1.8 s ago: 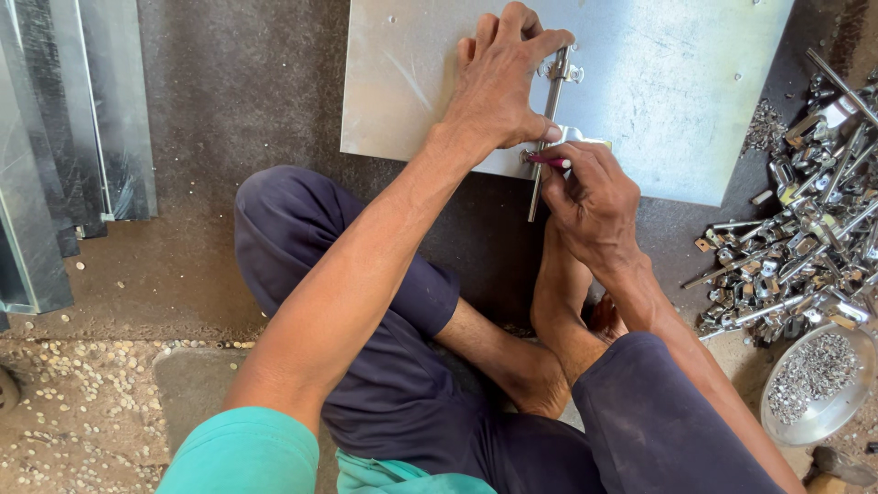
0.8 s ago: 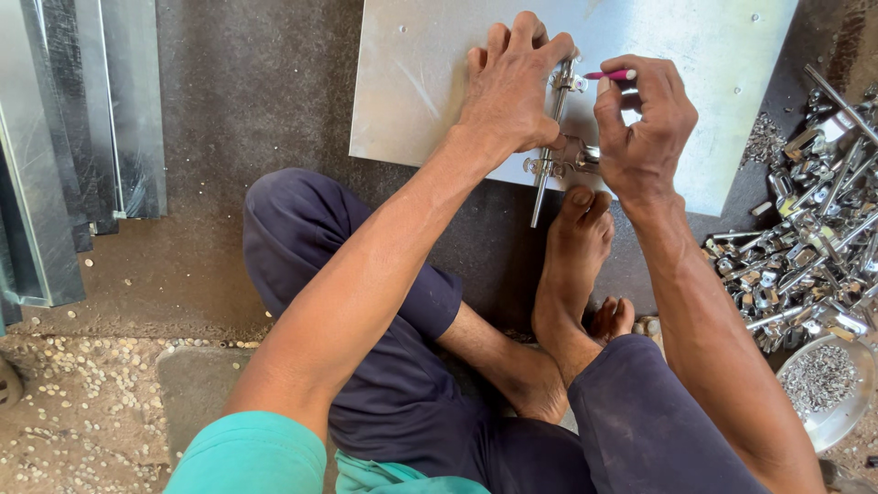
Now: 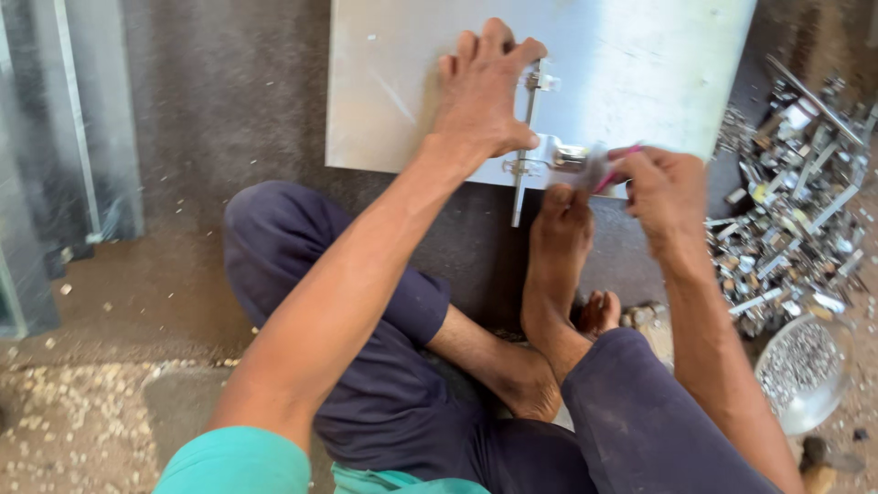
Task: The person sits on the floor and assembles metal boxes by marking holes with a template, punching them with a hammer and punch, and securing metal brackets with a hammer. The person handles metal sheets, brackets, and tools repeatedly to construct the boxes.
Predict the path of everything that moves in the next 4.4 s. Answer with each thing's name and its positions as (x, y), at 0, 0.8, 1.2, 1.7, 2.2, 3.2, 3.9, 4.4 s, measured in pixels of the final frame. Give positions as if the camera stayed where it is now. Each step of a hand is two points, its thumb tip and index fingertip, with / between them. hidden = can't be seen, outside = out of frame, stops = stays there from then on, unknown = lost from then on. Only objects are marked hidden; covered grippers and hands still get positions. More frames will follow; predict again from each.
shiny sheet-metal box lid: (538, 66) (538, 66) (538, 66) (538, 66) (538, 66) (556, 52) (526, 65) (577, 171)
magenta marker pen: (617, 167) (599, 177) (595, 172) (641, 172) (649, 224) hidden hidden (627, 217)
steel latch bolt with hasp: (527, 137) (523, 105) (525, 104) (526, 103) (341, 61) (262, 18) stops
small steel staple bracket: (571, 158) (566, 155) (565, 158) (563, 162) (603, 238) stops
small steel bolt guide bracket: (520, 167) hidden hidden hidden hidden (259, 60) stops
left hand: (526, 151)/(541, 56) (566, 179)/(563, 147) (561, 176)/(561, 147) (565, 174)/(562, 147) (325, 46)/(320, 20) (441, 110)/(446, 115) (405, 152)/(417, 147) (730, 434)/(712, 410)
right hand: (625, 162)/(610, 162) (600, 180)/(600, 167) (596, 174)/(598, 160) (623, 176)/(629, 156) (651, 234)/(657, 228) (684, 188)/(668, 183) (631, 200)/(611, 201) outside

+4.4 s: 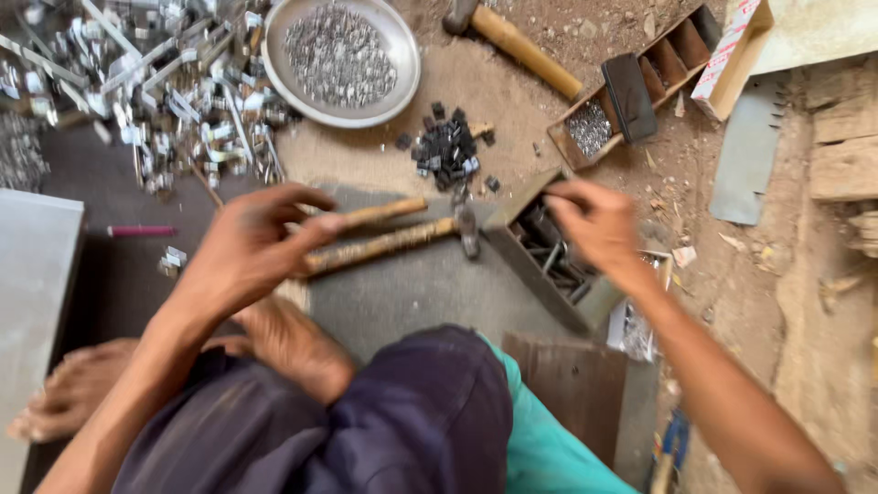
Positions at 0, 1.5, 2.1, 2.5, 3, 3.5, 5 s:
shiny sheet-metal box lid: (30, 322) (30, 322) (30, 322) outside outside outside outside
wooden-handled hammer: (350, 220) (350, 220) (350, 220) (350, 220) (350, 220) (350, 220) outside
left hand: (332, 225)/(329, 208) (460, 266)/(457, 238) (207, 222)/(218, 172) outside outside outside outside
right hand: (555, 206)/(558, 197) (585, 275)/(590, 271) (282, 161)/(302, 176) (22, 178)/(66, 160) outside outside (97, 346)/(84, 319)

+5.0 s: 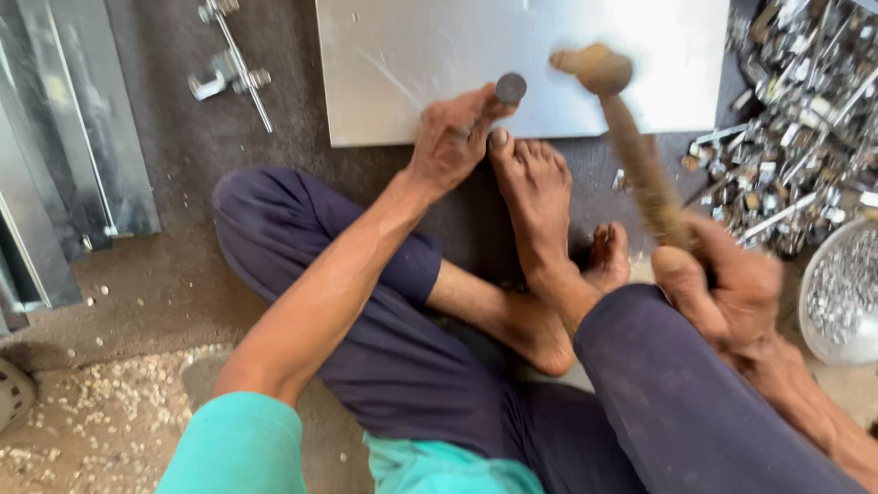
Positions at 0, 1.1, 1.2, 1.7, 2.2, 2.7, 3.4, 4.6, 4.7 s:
flat-headed steel punch: (506, 96) (515, 90) (510, 87) (528, 85) (531, 96) (514, 113) (567, 53) (580, 79) (576, 73)
wooden-handled hammer: (631, 148) (619, 149) (594, 132) (647, 143) (599, 147) (587, 157) (752, 117) (643, 139) (663, 131)
left hand: (504, 104)/(507, 81) (508, 104)/(508, 89) (509, 98)/(517, 84) (530, 102)/(534, 81) (532, 104)/(535, 92) (498, 117)/(500, 111) (564, 72)/(573, 54) (571, 88)/(569, 76) (569, 84)/(575, 72)
right hand: (659, 248)/(655, 223) (659, 233)/(652, 208) (644, 231)/(642, 220) (675, 250)/(669, 219) (637, 234)/(649, 247) (630, 238)/(633, 245) (725, 232)/(703, 245) (682, 239)/(680, 252) (677, 233)/(675, 247)

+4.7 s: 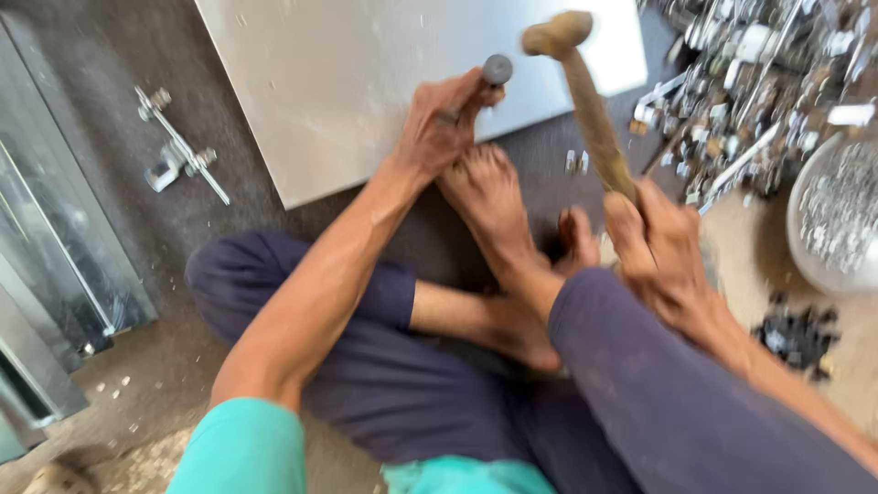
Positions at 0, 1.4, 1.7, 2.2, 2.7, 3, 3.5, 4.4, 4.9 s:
flat-headed steel punch: (494, 78) (386, 30) (424, 42) (433, 33) (463, 37) (467, 37) (419, 42) (417, 207) (449, 270)
wooden-handled hammer: (591, 113) (469, 117) (499, 91) (532, 21) (536, 73) (574, 37) (569, 40) (554, 214) (593, 215)
left hand: (491, 89)/(493, 78) (382, 42)/(383, 32) (410, 58)/(407, 31) (420, 52)/(417, 33) (451, 46)/(450, 24) (454, 54)/(452, 40) (408, 48)/(412, 41) (347, 209)/(342, 209) (245, 171)/(181, 134)
right hand: (625, 210)/(630, 222) (508, 174)/(524, 163) (533, 164)/(549, 170) (537, 139)/(551, 121) (565, 160)/(577, 169) (550, 152)/(574, 155) (580, 149)/(593, 159) (577, 209)/(583, 197) (617, 126)/(611, 134)

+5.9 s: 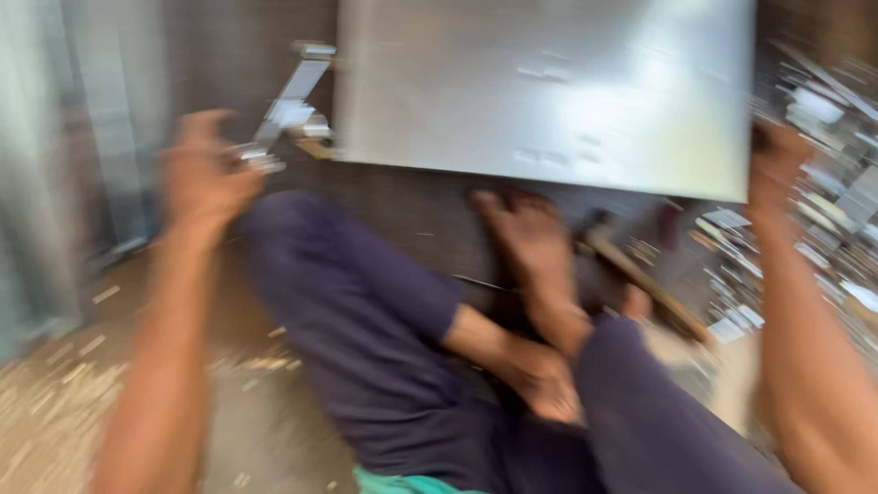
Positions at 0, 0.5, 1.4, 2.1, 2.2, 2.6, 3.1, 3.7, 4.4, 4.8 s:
shiny sheet-metal box lid: (546, 71) (562, 55) (531, 67) (533, 75) (533, 75) (533, 75) (533, 75) (533, 75) (533, 75) (523, 77)
small steel bolt guide bracket: (257, 158) (259, 147) (452, 159) (506, 147) (531, 167) (566, 180) (550, 205) (550, 205) (540, 153) (528, 175)
left hand: (245, 172)/(222, 125) (245, 156)/(222, 133) (442, 179)/(437, 143) (508, 171)/(507, 150) (528, 185)/(528, 168) (561, 206)/(567, 182) (529, 220)/(537, 202) (530, 214)/(538, 200) (531, 153)/(532, 145) (409, 185)/(416, 166)
right hand: (751, 134)/(744, 134) (713, 135)/(713, 139) (718, 156)/(727, 157) (761, 162)/(759, 159) (762, 185)/(759, 185) (579, 207)/(581, 198) (565, 201)/(564, 189) (562, 201)/(562, 189) (563, 161)/(559, 137) (519, 201)/(531, 175)

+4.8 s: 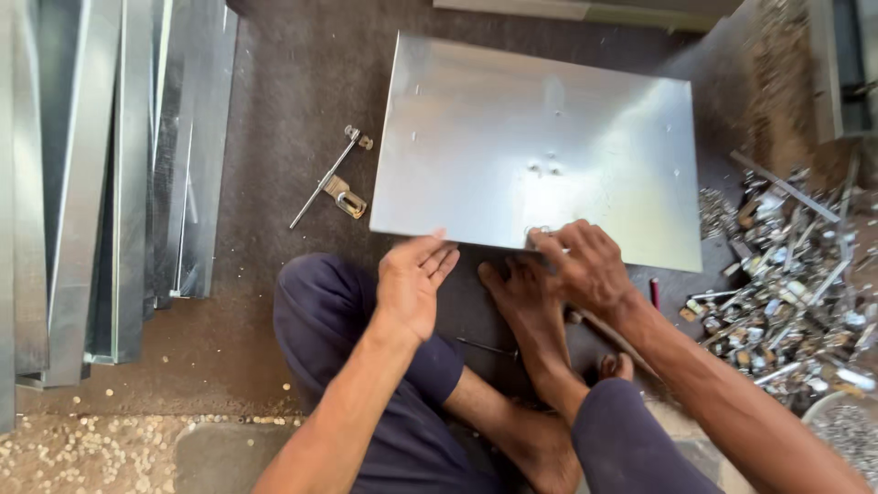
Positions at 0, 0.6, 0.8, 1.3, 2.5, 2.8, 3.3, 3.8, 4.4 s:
shiny sheet-metal box lid: (538, 154) (559, 94) (547, 123) (544, 95) (512, 137) (516, 136) (516, 151) (518, 158) (538, 145)
wooden-handled hammer: (610, 338) (610, 338) (610, 338) (610, 338) (610, 338) (635, 336) (614, 252) (734, 288) (695, 192)
left hand: (444, 232)/(449, 219) (496, 210)/(503, 207) (498, 202)/(506, 208) (532, 157)/(540, 163) (516, 234)/(518, 230) (516, 219)/(509, 207) (520, 220)/(511, 204) (517, 221)/(502, 200) (506, 209)/(508, 206)
right hand: (533, 254)/(543, 232) (591, 186)/(587, 201) (574, 200)/(562, 208) (548, 236)/(576, 204) (639, 280)/(643, 277) (666, 386)/(681, 369) (612, 309)/(606, 306) (650, 320)/(637, 322) (670, 269)/(667, 279)

